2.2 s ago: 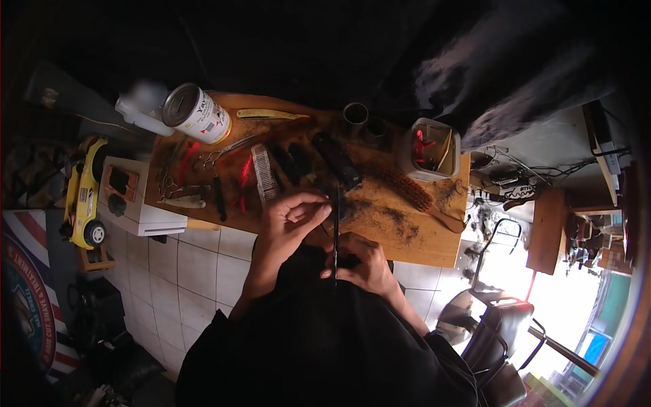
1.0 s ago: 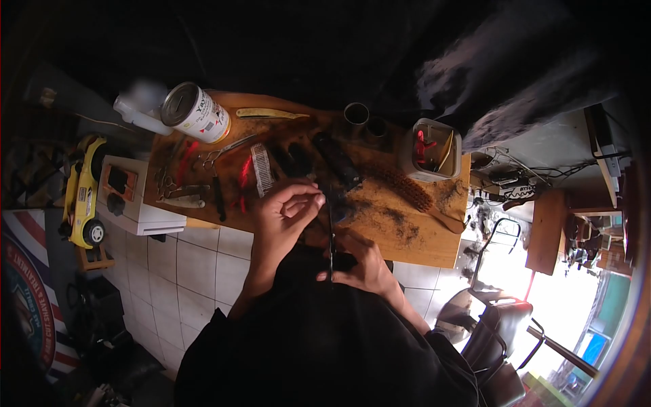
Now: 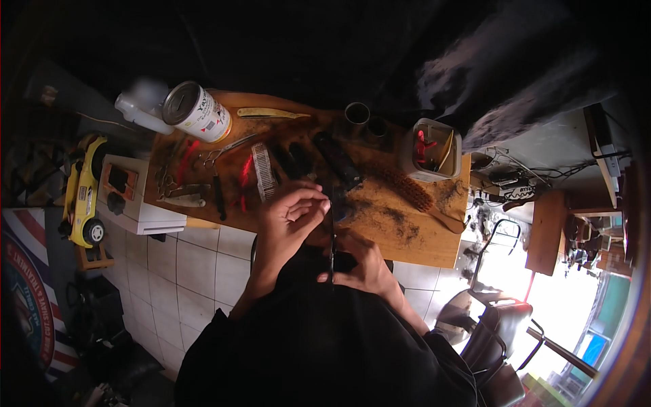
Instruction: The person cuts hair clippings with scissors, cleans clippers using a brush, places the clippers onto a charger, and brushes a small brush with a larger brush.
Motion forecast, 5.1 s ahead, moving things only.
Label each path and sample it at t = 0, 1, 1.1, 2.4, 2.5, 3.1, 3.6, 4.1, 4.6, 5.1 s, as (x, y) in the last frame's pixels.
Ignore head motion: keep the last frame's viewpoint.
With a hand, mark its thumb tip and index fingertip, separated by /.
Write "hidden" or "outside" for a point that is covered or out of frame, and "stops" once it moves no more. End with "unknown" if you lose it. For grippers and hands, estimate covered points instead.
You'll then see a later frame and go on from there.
black barber scissors: (333, 234) (341, 228) (342, 228) (333, 198) (333, 198) (303, 207) (280, 214) (250, 211) (255, 182) (294, 144)
large wooden brush: (412, 195) (412, 195) (412, 195) (412, 195) (412, 195) (394, 194) (290, 188) (307, 160) (380, 143) (294, 182)
left hand: (323, 206)/(322, 194) (303, 186)/(290, 155) (311, 196)/(310, 175) (333, 205)/(342, 202) (332, 204)/(344, 203) (299, 215)/(315, 200) (268, 217)/(286, 208) (242, 222)/(262, 209) (243, 189)/(264, 176) (278, 185)/(269, 158)
right hand: (320, 280)/(327, 240) (326, 270)/(332, 237) (326, 268)/(333, 235) (422, 214)/(437, 198) (419, 215)/(433, 197) (407, 229)/(421, 213) (324, 219)/(318, 187) (316, 195)/(340, 176) (376, 193)/(393, 178) (322, 235)/(331, 203)

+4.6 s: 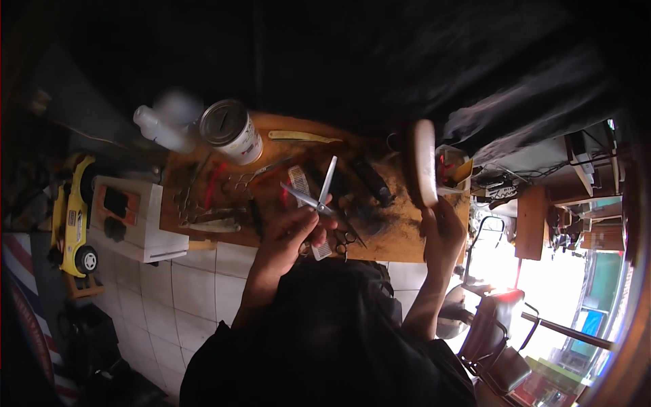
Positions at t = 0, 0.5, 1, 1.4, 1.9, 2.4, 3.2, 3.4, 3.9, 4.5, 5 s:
black barber scissors: (321, 207) (355, 172) (351, 181) (348, 188) (417, 205) (449, 207) (449, 169) (459, 143) (454, 149) hidden hidden
large wooden brush: (423, 171) (356, 205) (374, 188) (465, 196) (485, 226) (463, 228) (493, 212) (489, 209) (479, 209) (479, 219) (424, 210)
left hand: (313, 214)/(328, 200) (342, 209)/(335, 184) (349, 204)/(343, 178) (353, 208)/(351, 190) (423, 214)/(416, 226) (456, 211)/(456, 214) (454, 179)/(461, 172) (463, 151)/(466, 146) (457, 157)/(453, 142) (438, 175)/(443, 158) (351, 207)/(354, 190)
right hand: (423, 210)/(431, 197) (382, 248)/(391, 221) (397, 231)/(408, 207) (458, 240)/(461, 222) (472, 256)/(469, 246) (440, 248)/(446, 231) (471, 228)/(468, 228) (467, 225)/(465, 225) (458, 225)/(459, 225) (450, 240)/(452, 236) (400, 238)/(411, 231)

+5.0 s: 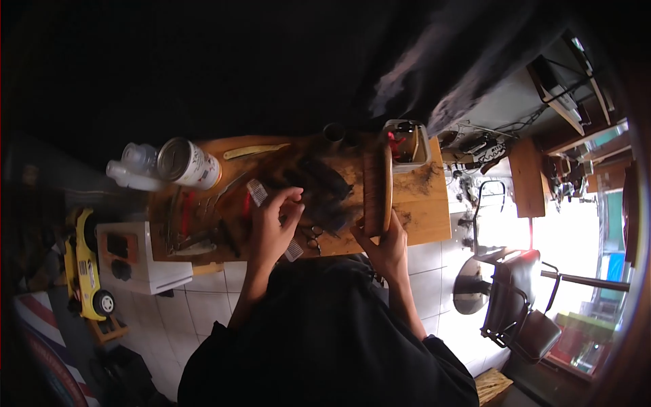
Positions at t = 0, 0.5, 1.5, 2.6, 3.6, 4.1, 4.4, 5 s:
large wooden brush: (378, 193) (359, 180) (315, 161) (347, 175) (359, 166) (325, 186) (307, 230) (309, 221)
maroon hair clipper: (327, 177) (327, 177) hidden (293, 195) (288, 205) (284, 202) (292, 194) (298, 199)
left hand: (300, 208)/(299, 190) (283, 225)/(281, 213) (302, 223)/(297, 205) (286, 216)/(266, 191) (271, 222)/(267, 197) (257, 220)/(262, 197) (267, 223)/(272, 187) (284, 235)/(299, 203)
right hand: (357, 228)/(370, 218) (349, 210)/(369, 201) (324, 195)/(336, 174) (352, 206)/(366, 196) (360, 200)/(372, 195) (337, 222)/(353, 193) (332, 255)/(335, 225) (328, 256)/(336, 217)

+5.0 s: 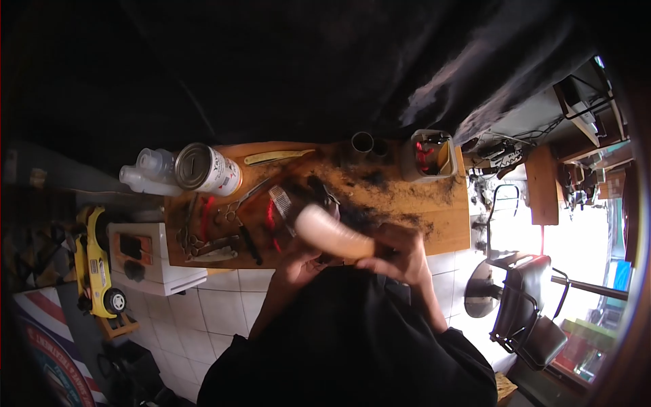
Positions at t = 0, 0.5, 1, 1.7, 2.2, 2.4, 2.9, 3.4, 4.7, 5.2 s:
large wooden brush: (339, 236) (360, 199) (361, 192) (343, 237) (353, 209) (337, 221) (326, 255) (319, 270) (352, 188) (347, 189)
maroon hair clipper: (323, 209) (322, 233) (314, 229) (317, 242) (310, 237) (308, 242) (315, 226) (305, 230) (308, 239) (313, 242)
left hand: (312, 248)/(326, 214) (306, 229)/(329, 215) (295, 221)/(327, 215) (305, 222)/(324, 200) (315, 242)/(308, 203) (329, 250)/(316, 208) (286, 214)/(321, 212) (281, 212)/(313, 199) (292, 218)/(313, 202) (304, 223)/(317, 207)
right hand: (358, 271)/(366, 232) (368, 239)/(383, 212) (371, 231)/(382, 210) (367, 267)/(370, 238) (372, 247)/(380, 226) (362, 253)/(369, 223) (353, 271)/(355, 242) (351, 284)/(346, 255) (363, 223)/(377, 198) (358, 226)/(371, 202)

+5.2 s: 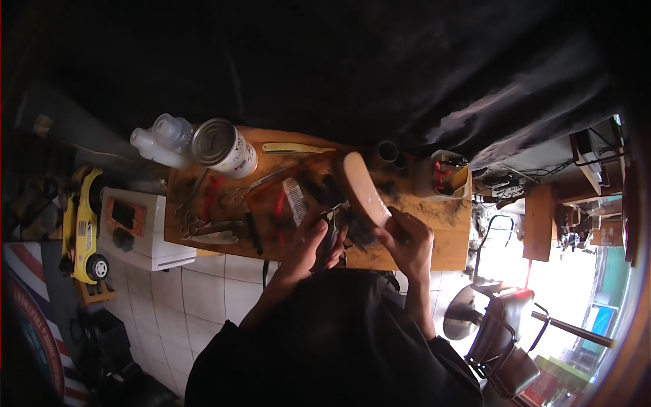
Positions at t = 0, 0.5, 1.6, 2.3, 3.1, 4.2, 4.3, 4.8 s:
large wooden brush: (366, 194) (351, 211) (330, 238) (359, 193) (344, 222) (353, 202) (339, 238) (361, 197)
maroon hair clipper: (325, 240) (327, 244) (313, 245) (321, 242) (316, 242) (319, 232) (317, 237) (323, 240)
left hand: (321, 220)/(335, 206) (314, 215)/(343, 218) (293, 208)/(323, 206) (309, 210)/(339, 214) (307, 211)/(331, 211) (301, 203)/(331, 204) (296, 202)/(327, 200) (318, 216)/(338, 217)
right hand: (372, 232)/(388, 210) (365, 246)/(376, 219) (351, 266)/(357, 239) (368, 231)/(385, 208) (363, 259)/(371, 229) (367, 240)/(383, 215) (362, 269)/(368, 236) (371, 236)/(386, 215)

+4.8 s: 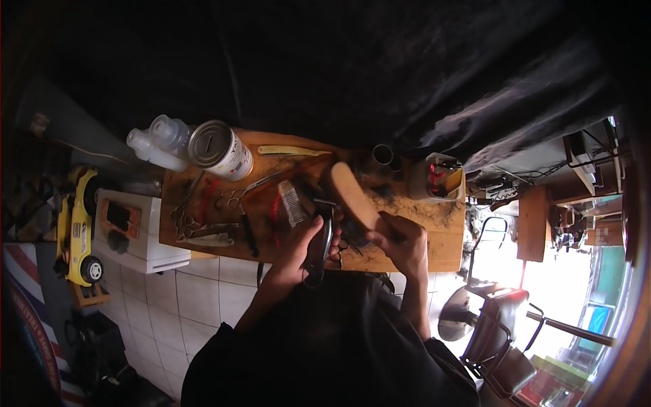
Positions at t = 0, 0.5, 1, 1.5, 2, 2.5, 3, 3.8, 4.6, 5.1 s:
large wooden brush: (356, 199) (354, 197) (327, 246) (330, 263) (351, 233) (353, 226) (338, 227) (363, 205) (367, 201) (358, 210)
maroon hair clipper: (318, 242) (319, 241) (319, 229) (315, 231) (321, 247) (325, 245) (323, 251) (314, 237) (309, 244) (314, 252)
left hand: (313, 218)/(333, 220) (306, 213)/(332, 218) (303, 210)/(330, 218) (295, 206)/(324, 205) (327, 226)/(334, 206) (322, 232)/(330, 212) (318, 223)/(335, 219) (302, 215)/(322, 204) (306, 217)/(321, 203) (307, 223)/(327, 222)
right hand: (366, 238)/(380, 217) (363, 235)/(377, 213) (353, 273)/(357, 243) (355, 281)/(355, 249) (370, 263)/(374, 231) (371, 259)/(376, 227) (356, 258)/(370, 225) (371, 242)/(388, 211) (372, 240)/(390, 215) (361, 248)/(376, 221)

